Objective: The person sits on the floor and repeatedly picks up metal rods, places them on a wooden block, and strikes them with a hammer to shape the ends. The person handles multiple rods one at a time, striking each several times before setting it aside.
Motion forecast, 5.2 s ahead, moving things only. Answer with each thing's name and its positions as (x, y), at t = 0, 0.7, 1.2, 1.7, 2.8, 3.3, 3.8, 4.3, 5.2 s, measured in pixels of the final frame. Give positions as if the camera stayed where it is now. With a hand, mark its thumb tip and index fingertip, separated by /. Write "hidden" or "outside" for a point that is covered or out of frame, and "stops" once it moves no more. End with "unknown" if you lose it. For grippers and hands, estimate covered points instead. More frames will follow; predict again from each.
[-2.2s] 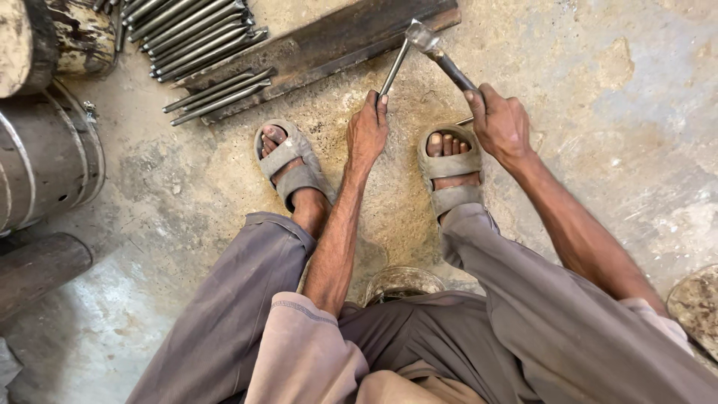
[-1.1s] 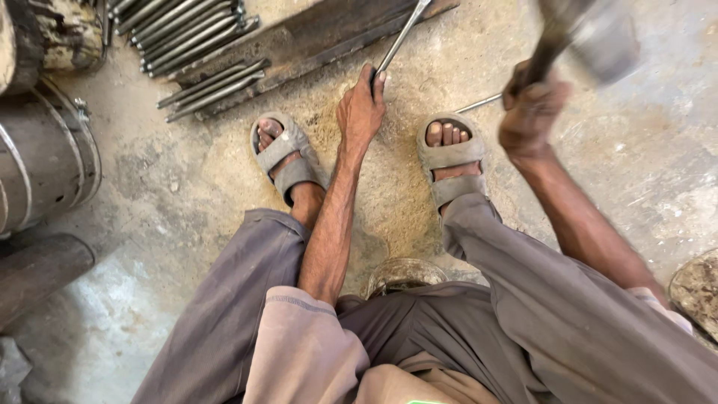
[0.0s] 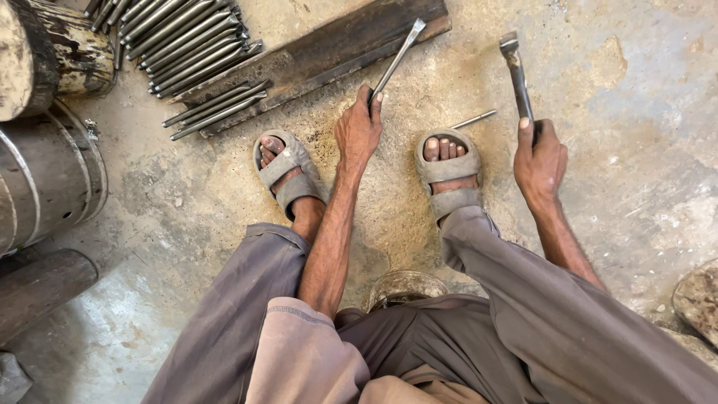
steel hammer with dark handle: (519, 90) (515, 97) (517, 95) (515, 90) (481, 92) (500, 91) (507, 90) stops
steel rod with flattened tip: (392, 67) (425, 55) outside hidden hidden hidden hidden hidden hidden
steel rod with flattened tip: hidden hidden hidden hidden (145, 27) (383, 32) (382, 32) (377, 33) (370, 39)
short thin steel punch: (473, 119) (473, 119) (473, 119) (473, 119) (473, 119) (473, 119) (473, 119) (473, 119) (476, 103)
left hand: (377, 99)/(371, 95) (403, 92)/(402, 111) outside outside (187, 34)/(176, 13) (370, 44)/(374, 25) (358, 46)/(373, 27) (340, 49)/(365, 30) (457, 119)/(467, 97)
right hand: (524, 121)/(527, 135) (499, 143)/(517, 142) (499, 143)/(516, 138) (500, 140)/(516, 135) (494, 143)/(514, 132) (498, 144)/(520, 134) (499, 146)/(521, 137) (482, 116)/(486, 112) (478, 104)/(489, 90)

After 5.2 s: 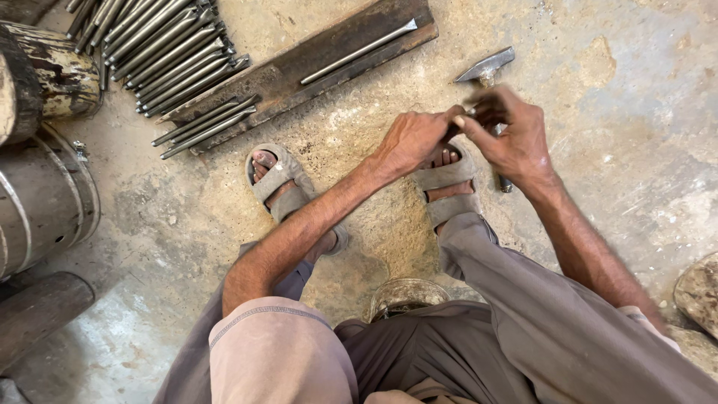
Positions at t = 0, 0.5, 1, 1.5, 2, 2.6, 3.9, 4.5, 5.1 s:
steel hammer with dark handle: (494, 112) (494, 112) (494, 112) (494, 112) (497, 105) (505, 101) (436, 28) (425, 15) (516, 19)
short thin steel punch: (464, 113) (384, 1) (396, 5) (398, 8) (406, 13) (393, 13) hidden hidden hidden
left hand: (447, 130)/(456, 108) (389, 9)/outside (405, 10)/outside (404, 13)/outside (406, 20)/outside (399, 14)/outside (403, 8)/outside (397, 10)/outside (407, 3)/outside
right hand: (466, 117)/(476, 102) (509, 139)/(524, 129) (498, 146)/(512, 134) (495, 152)/(511, 142) (500, 155)/(515, 145) (503, 136)/(524, 129) (481, 51)/(484, 66) (486, 47)/(489, 57) (526, 41)/(523, 2)

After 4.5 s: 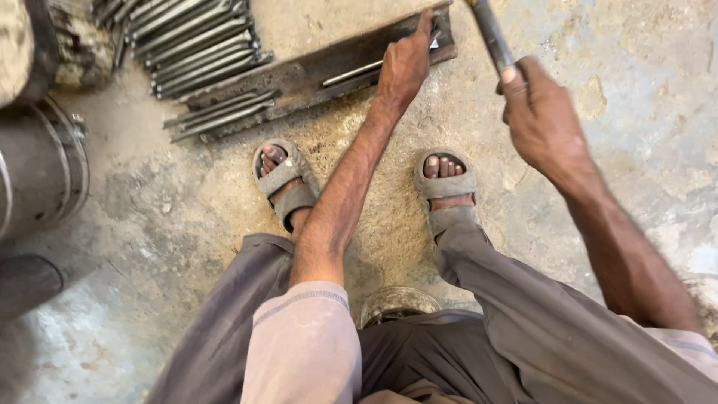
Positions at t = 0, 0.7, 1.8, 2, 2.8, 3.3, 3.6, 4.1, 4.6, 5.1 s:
steel hammer with dark handle: (490, 31) (575, 38) (555, 55) (482, 58) (531, 149) (501, 133) (493, 112) (467, 102) (470, 103) (463, 87)
steel rod with flattened tip: (378, 64) (378, 64) (378, 64) (378, 64) (392, 63) (395, 64) (416, 90) (406, 91) stops
right hand: (510, 73)/(509, 83) (555, 68)/(549, 38) (549, 69)/(535, 88) (503, 88)/(514, 100) (537, 171)/(520, 189) (512, 158)/(500, 179) (502, 136)/(499, 155) (474, 121)/(477, 133) (485, 115)/(483, 128) (478, 112)/(487, 121)

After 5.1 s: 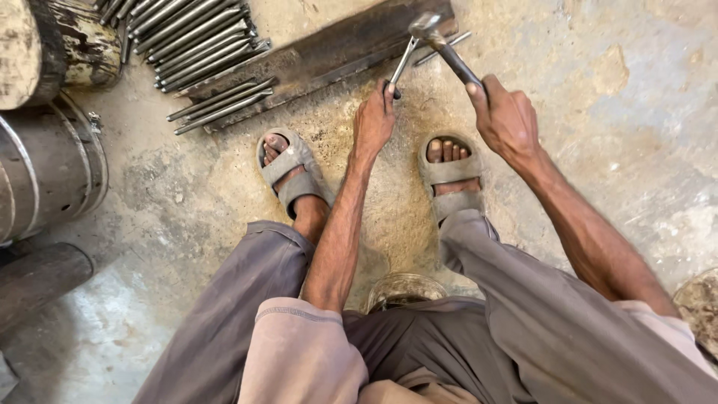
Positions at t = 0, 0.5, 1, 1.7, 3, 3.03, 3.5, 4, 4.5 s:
steel hammer with dark handle: (457, 64) (475, 79) (498, 79) (461, 77) (511, 107) (510, 106) (507, 107) (510, 105) (513, 107)
steel rod with flattened tip: hidden hidden hidden hidden hidden hidden hidden outside (375, 42)
right hand: (473, 90)/(484, 99) (488, 105)/(491, 121) (502, 104)/(493, 100) (476, 98)/(487, 109) (507, 141)/(525, 141) stops

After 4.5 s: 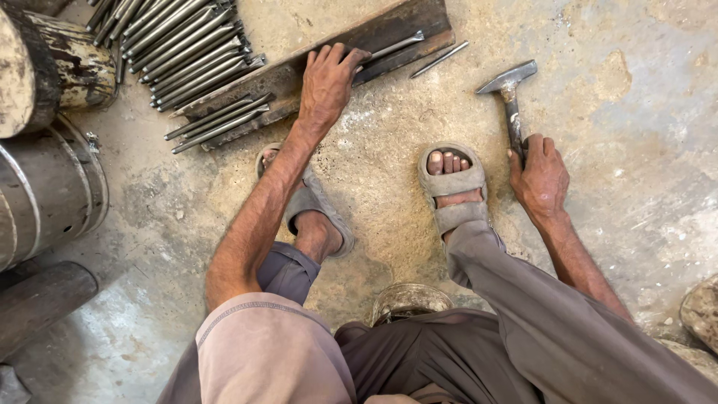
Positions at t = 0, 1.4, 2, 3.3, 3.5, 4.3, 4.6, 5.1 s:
steel hammer with dark handle: (514, 119) (514, 122) (517, 132) (492, 143) (491, 144) stops
short thin steel punch: (440, 59) (440, 60) (451, 67) (405, 32) (405, 37) stops
left hand: (355, 68)/(362, 54) (434, 84)/(441, 68) (439, 78)/(435, 73) (405, 35)/(402, 12) (404, 37)/(401, 16) (405, 32)/(404, 17) (404, 31)/(404, 20) (406, 31)/(404, 12)
right hand: (511, 155)/(528, 149) (509, 160)/(533, 144) (515, 149)/(509, 153) (502, 171)/(495, 186) (502, 170)/(494, 185) (499, 170)/(491, 185) stops

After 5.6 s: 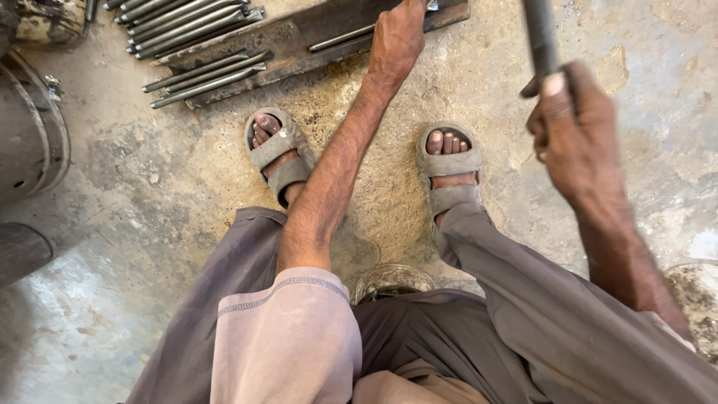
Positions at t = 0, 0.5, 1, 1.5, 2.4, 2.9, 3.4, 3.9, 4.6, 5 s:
steel hammer with dark handle: (540, 28) (525, 4) outside outside outside (499, 22) (534, 111) (513, 105) stops
steel rod with flattened tip: (371, 28) (371, 28) (371, 28) (371, 28) (371, 28) (371, 28) (371, 28) (374, 25) (405, 52) (412, 50)
right hand: (548, 92)/(534, 103) (541, 46)/(534, 61) outside/(582, 5) (559, 17)/(561, 15) (538, 31)/(543, 18) (526, 54)/(522, 79) (544, 130)/(526, 155) (521, 133)/(508, 157) stops

